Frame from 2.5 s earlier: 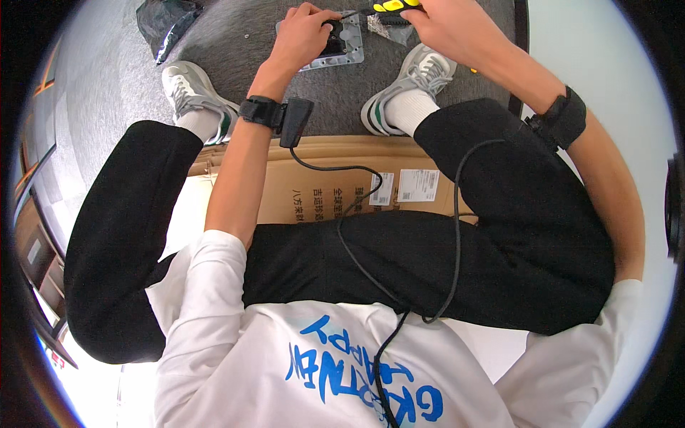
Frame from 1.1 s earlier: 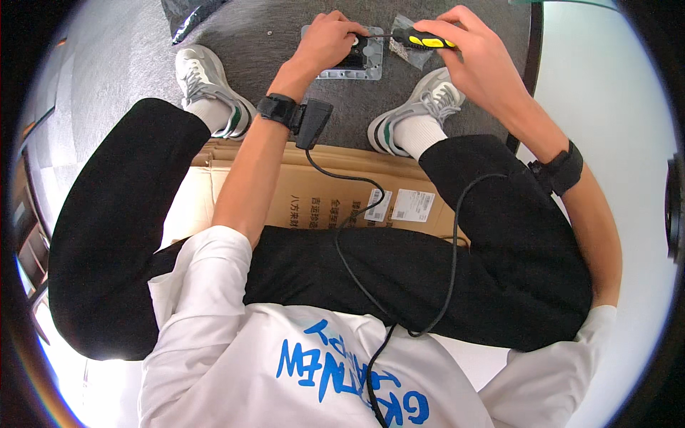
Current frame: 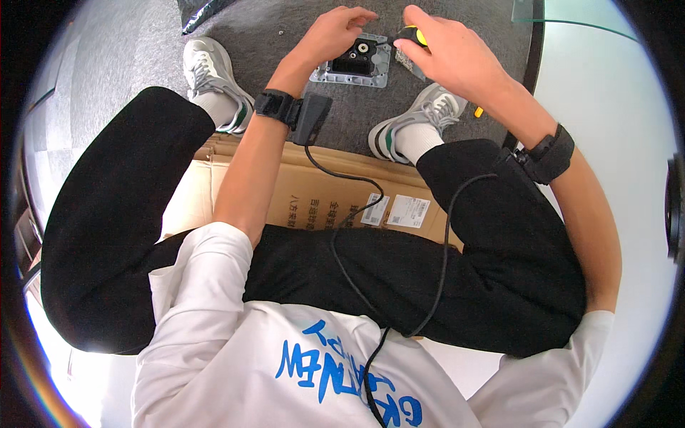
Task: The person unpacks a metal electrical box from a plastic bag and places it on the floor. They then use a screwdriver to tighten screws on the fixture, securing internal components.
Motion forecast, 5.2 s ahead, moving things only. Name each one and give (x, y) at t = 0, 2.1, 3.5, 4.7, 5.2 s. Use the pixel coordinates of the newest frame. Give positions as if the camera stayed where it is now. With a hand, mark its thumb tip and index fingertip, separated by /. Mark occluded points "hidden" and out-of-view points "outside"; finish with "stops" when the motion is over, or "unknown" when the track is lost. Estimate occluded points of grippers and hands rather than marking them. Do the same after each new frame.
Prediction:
left hand: (359, 25)/(374, 15) (398, 26)/(395, 21) (366, 34)/(364, 38) (366, 47)/(372, 36) (370, 53)/(381, 36)
right hand: (406, 42)/(417, 30) (418, 23)/(428, 14) (415, 48)/(412, 19) (423, 52)/(406, 33) (427, 49)/(405, 27)

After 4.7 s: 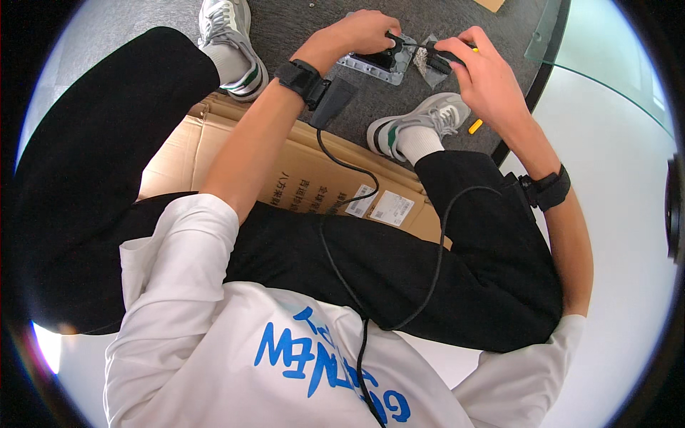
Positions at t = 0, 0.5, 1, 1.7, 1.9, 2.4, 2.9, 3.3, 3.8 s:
yellow and black screwdriver: (443, 51) (447, 48) (469, 65) (468, 79) (466, 78) (455, 81) (450, 84) (447, 84) (440, 76)
small metal screw: hidden hidden hidden hidden hidden hidden (387, 21) (357, 6) hidden
left hand: (386, 41)/(394, 32) (387, 47)/(402, 35) (396, 44)/(400, 40) (399, 45)/(398, 41) (400, 44)/(397, 42) (397, 17)/(387, 19) (390, 6)/(383, 13) outside outside
right hand: (451, 62)/(443, 41) (457, 61)/(446, 36) (480, 81)/(473, 54) (476, 92)/(472, 67) (474, 93)/(470, 67) (462, 97)/(459, 72) (457, 99)/(455, 75) (454, 99)/(451, 75) (450, 92)/(443, 66)

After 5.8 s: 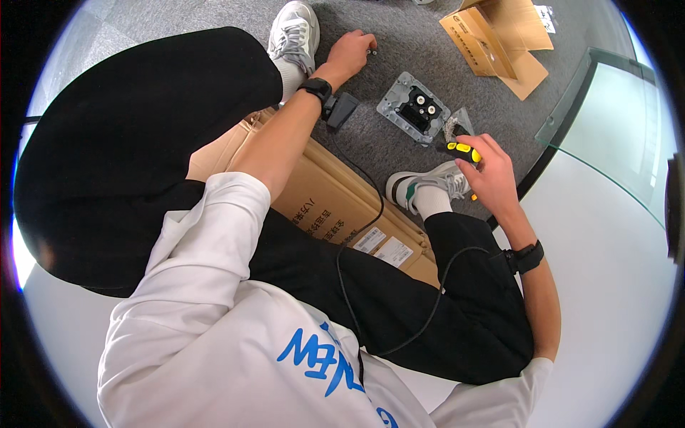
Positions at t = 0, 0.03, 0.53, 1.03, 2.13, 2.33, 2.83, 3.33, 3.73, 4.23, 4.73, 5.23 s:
yellow and black screwdriver: (455, 148) (455, 148) (453, 135) (454, 132) (446, 108) (446, 118) (407, 157) (450, 118) (420, 132) (426, 117) (436, 127) (447, 120)
left hand: (364, 50)/(371, 45) (364, 50)/(371, 45) (365, 50)/(375, 41) (371, 47)/(376, 38) (429, 66)/(434, 65) (444, 72)/(448, 74) (420, 93)/(432, 92) (403, 102)/(419, 104) (398, 99)/(417, 101) (393, 87)/(407, 86) (409, 119)/(403, 115) (412, 119)/(402, 109)
right hand: (460, 162)/(461, 141) (460, 162)/(461, 140) (458, 152)/(467, 129) (451, 147)/(462, 124) (427, 109)/(450, 100) (424, 113)/(455, 114) (413, 169)/(394, 139) (437, 107)/(457, 115) (407, 132)/(427, 119) (419, 107)/(436, 111) (434, 131)/(441, 113) (441, 123)/(444, 111)

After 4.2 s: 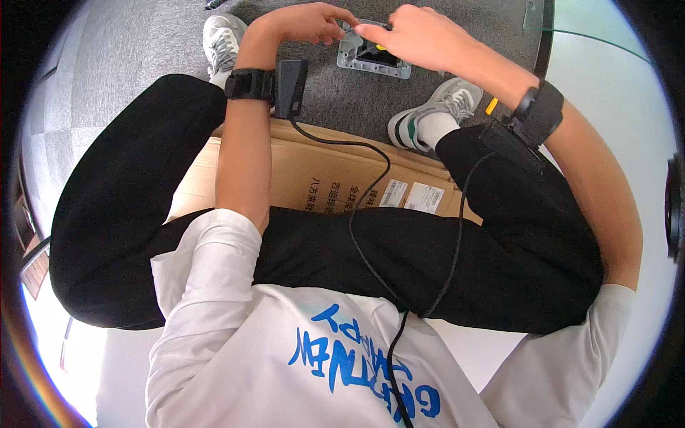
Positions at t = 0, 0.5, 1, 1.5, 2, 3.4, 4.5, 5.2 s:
yellow and black screwdriver: (380, 45) (390, 49) (393, 35) (385, 36) (377, 44) (369, 27) hidden hidden
left hand: (338, 35)/(353, 28) (368, 57)/(362, 56) (370, 55)/(358, 50) (346, 46)/(347, 44) (343, 47)/(351, 37) (348, 43)/(362, 25) (349, 46)/(359, 26) (354, 50)/(367, 32)
right hand: (365, 39)/(389, 35) (390, 53)/(388, 32) (388, 40)/(384, 28) (384, 36)/(381, 29) (376, 38)/(372, 24) (366, 29)/(369, 13) (367, 35)/(383, 19) (378, 40)/(378, 23)

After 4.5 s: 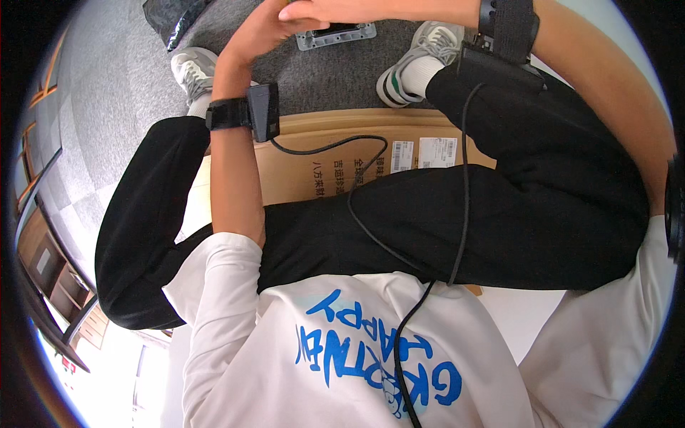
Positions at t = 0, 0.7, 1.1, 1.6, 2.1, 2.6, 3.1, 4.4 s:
yellow and black screwdriver: hidden hidden hidden (298, 4) (306, 11) (314, 18) (310, 13) outside
left hand: (304, 26)/(306, 4) (308, 29)/(316, 6) (317, 23)/outside (298, 26)/(300, 10) (304, 27)/(312, 12) (309, 29)/(310, 18) (297, 33)/(296, 22) (257, 24)/(250, 23)
right hand: (299, 13)/outside (314, 11)/outside (305, 11)/outside (303, 14)/outside (309, 16)/outside (304, 13)/outside (322, 12)/(313, 9) outside

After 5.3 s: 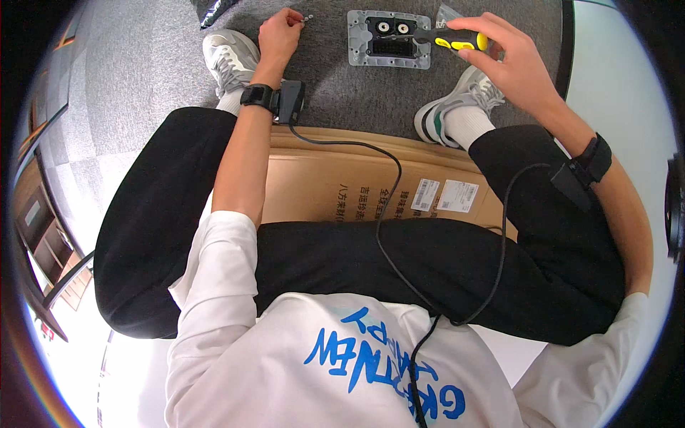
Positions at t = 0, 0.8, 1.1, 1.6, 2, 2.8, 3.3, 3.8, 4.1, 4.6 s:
yellow and black screwdriver: (445, 41) (450, 44) (469, 45) (490, 55) (483, 61) (480, 58) (477, 59) (476, 60) (474, 61) (460, 55)
left hand: (302, 23)/(298, 16) (297, 24)/(295, 13) (282, 20)/(285, 11) (354, 4)/outside (376, 31)/(382, 20) (292, 28)/(284, 11) (297, 27)/(285, 19) (291, 23)/(283, 18) (291, 24)/(283, 17) outside
right hand: (469, 52)/(450, 27) (471, 54)/(454, 30) (485, 57)/(481, 33) (498, 62)/(502, 43) (489, 71)/(491, 46) (485, 71)/(487, 45) (480, 72)/(483, 44) (481, 76)/(484, 48) (478, 77)/(481, 49) (455, 71)/(463, 49)

